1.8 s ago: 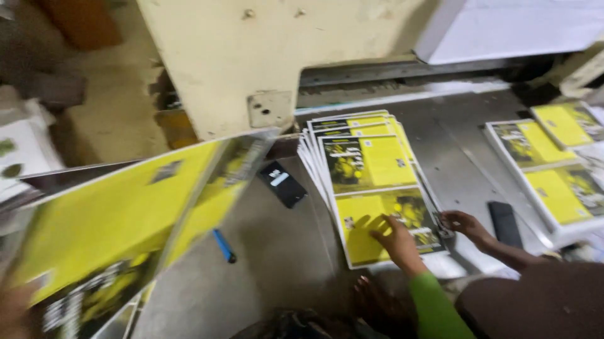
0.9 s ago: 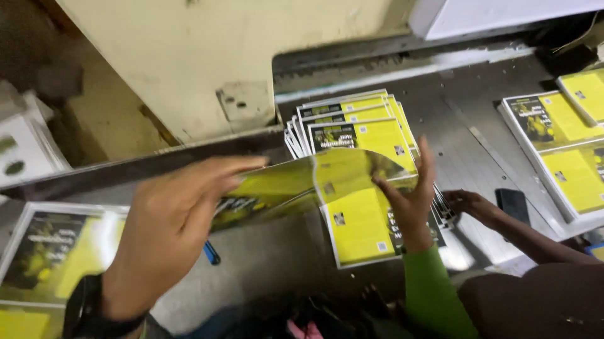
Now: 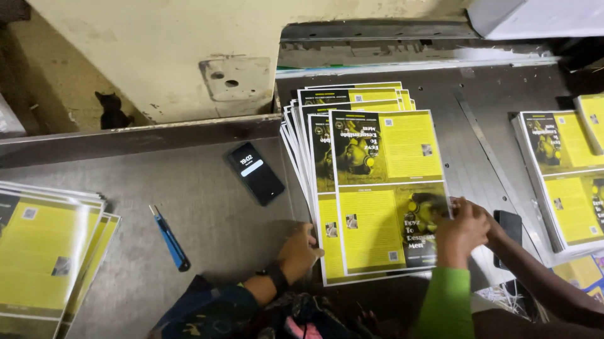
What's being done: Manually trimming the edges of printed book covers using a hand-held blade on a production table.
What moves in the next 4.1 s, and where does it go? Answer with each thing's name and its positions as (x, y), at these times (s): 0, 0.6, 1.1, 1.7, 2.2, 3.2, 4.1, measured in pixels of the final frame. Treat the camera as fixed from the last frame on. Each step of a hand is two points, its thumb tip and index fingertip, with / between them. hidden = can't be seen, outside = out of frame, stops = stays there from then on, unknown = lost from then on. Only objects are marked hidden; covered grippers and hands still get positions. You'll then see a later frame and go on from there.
yellow and black book cover sheet: (392, 191) (383, 196) (382, 218) (398, 217) (405, 219) (402, 219) (409, 220)
bunch of yellow book cover sheets: (327, 198) (326, 181) (333, 170) (330, 176) (332, 181) (333, 196) (334, 200)
left hand: (324, 253)/(312, 227) (341, 257)/(341, 240) (318, 165)/(305, 157) (319, 205)/(303, 204) (315, 196)/(328, 194) (317, 198)/(319, 211) (292, 197)/(299, 197)
right hand: (437, 217)/(461, 202) (322, 213)/(351, 180) (348, 247)/(346, 218) (325, 219)/(340, 190) (325, 224)/(346, 194) (331, 222)/(332, 204) (388, 213)/(405, 191)

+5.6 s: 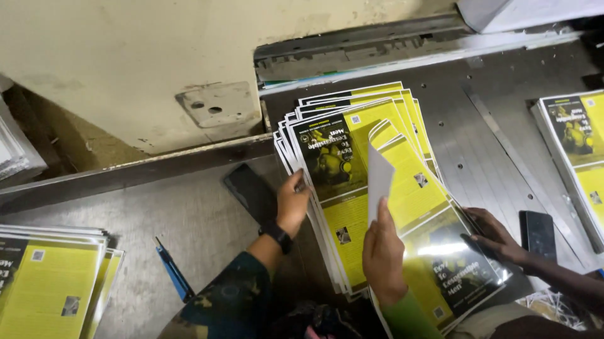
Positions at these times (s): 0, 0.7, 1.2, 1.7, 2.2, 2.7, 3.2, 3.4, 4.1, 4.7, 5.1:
yellow and black book cover sheet: (432, 229) (422, 223) (423, 226) (423, 250) (445, 249) (445, 249) (435, 251) (420, 248) (414, 246) (421, 250) (419, 246)
bunch of yellow book cover sheets: (344, 188) (338, 179) (338, 170) (319, 185) (315, 184) (312, 182) (315, 184) (314, 189) (315, 191) (313, 211) (310, 213)
left hand: (310, 187)/(300, 169) (310, 171)/(297, 158) (317, 155)/(309, 148) (300, 226)/(293, 213) (298, 237)/(291, 214) (296, 242)/(290, 217) (297, 238)/(292, 221) (297, 238)/(290, 231) (300, 242)/(294, 225) (298, 241)/(290, 226) (298, 243)/(288, 226)
right hand: (370, 226)/(385, 199) (352, 201)/(345, 183) (350, 213)/(340, 188) (329, 276)/(323, 271) (347, 179)/(345, 152) (376, 145)/(370, 119) (335, 240)/(364, 200) (326, 275)/(351, 226) (343, 280)/(346, 237) (363, 264)/(358, 238) (365, 270)/(356, 242)

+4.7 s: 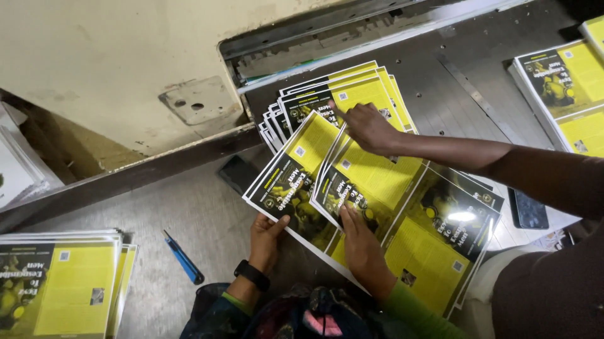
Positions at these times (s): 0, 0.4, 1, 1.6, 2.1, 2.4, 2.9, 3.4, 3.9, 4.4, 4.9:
right hand: (347, 229)/(342, 207) (351, 235)/(341, 210) (345, 235)/(339, 210) (346, 234)/(338, 209) (342, 240)/(334, 216) (340, 240)/(336, 216) (343, 238)/(337, 215) (341, 240)/(337, 216) (341, 240)/(337, 215) (340, 237)/(335, 213) (340, 231)/(322, 218)

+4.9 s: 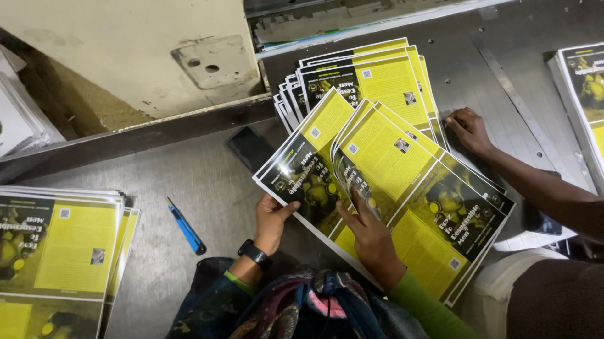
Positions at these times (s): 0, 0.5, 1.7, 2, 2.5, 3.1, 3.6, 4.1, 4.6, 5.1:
yellow and black book cover sheet: (413, 196) (403, 197) (401, 197) (400, 198) (402, 200) (422, 192) (412, 195) (428, 195) (421, 206) (406, 210)
bunch of yellow book cover sheets: (310, 171) (302, 167) (299, 173) (298, 166) (299, 164) (312, 166) (302, 161) (324, 174) (316, 170) (302, 169)
left hand: (300, 202)/(289, 186) (298, 196)/(289, 185) (249, 173)/(262, 176) (253, 175)/(257, 178) (281, 197)/(256, 170) (300, 194)/(301, 190) (314, 198)/(312, 185) (302, 197)/(303, 175) (294, 199)/(297, 179) (288, 198)/(291, 189)
right hand: (353, 218)/(336, 202) (314, 238)/(324, 203) (325, 245)/(321, 204) (318, 247)/(325, 206) (324, 248)/(327, 206) (336, 232)/(344, 198) (324, 229)/(332, 209) (371, 222)/(367, 217) (371, 243)/(370, 228) (331, 251)/(328, 235)

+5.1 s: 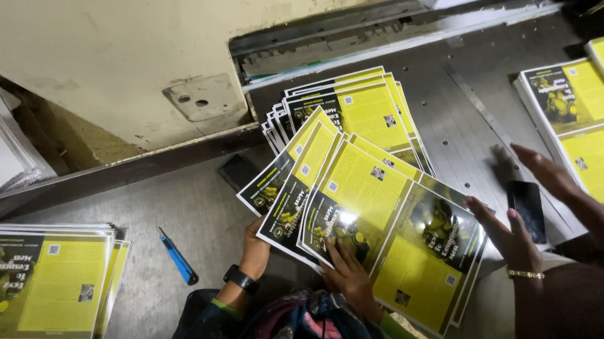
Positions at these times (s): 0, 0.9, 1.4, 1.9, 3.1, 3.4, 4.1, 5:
yellow and black book cover sheet: (393, 228) (392, 227) (392, 227) (392, 227) (383, 189) (361, 187) (362, 181) (303, 217)
bunch of yellow book cover sheets: (291, 193) (289, 192) (289, 193) (289, 192) (322, 192) (318, 205) (371, 181) (371, 181)
yellow and black book cover sheet: (43, 294) (43, 294) (43, 294) (43, 294) (43, 294) (43, 294) (43, 294) outside
left hand: (278, 222)/(280, 212) (280, 231)/(279, 216) (278, 236)/(278, 217) (275, 238)/(278, 223) (316, 243)/(301, 213) (331, 242)/(315, 211) outside/(131, 335) outside
right hand: (323, 273)/(318, 257) (318, 272)/(316, 254) (317, 272)/(317, 253) (315, 266)/(317, 249) (419, 158)/(447, 149) (398, 165)/(413, 157) (391, 184)/(390, 177) (195, 258)/(194, 241)

